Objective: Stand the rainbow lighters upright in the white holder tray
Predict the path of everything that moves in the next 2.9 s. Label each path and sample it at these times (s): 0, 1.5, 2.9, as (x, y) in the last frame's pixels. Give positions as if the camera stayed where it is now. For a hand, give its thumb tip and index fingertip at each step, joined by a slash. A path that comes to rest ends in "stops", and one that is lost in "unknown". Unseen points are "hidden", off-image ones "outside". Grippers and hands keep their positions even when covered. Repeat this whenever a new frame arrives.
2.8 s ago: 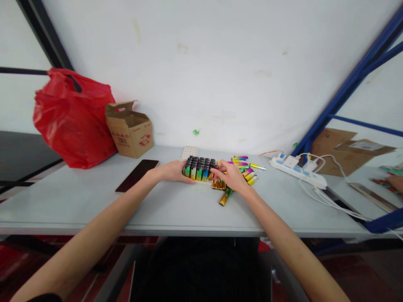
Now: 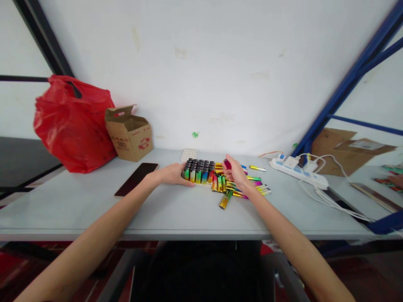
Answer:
rainbow lighter: (227, 165) (215, 171) hidden
empty white holder tray: (190, 154) (190, 154) (192, 147)
right hand: (224, 155)/(226, 169) (210, 178)/(216, 175) (197, 149)/(194, 148)

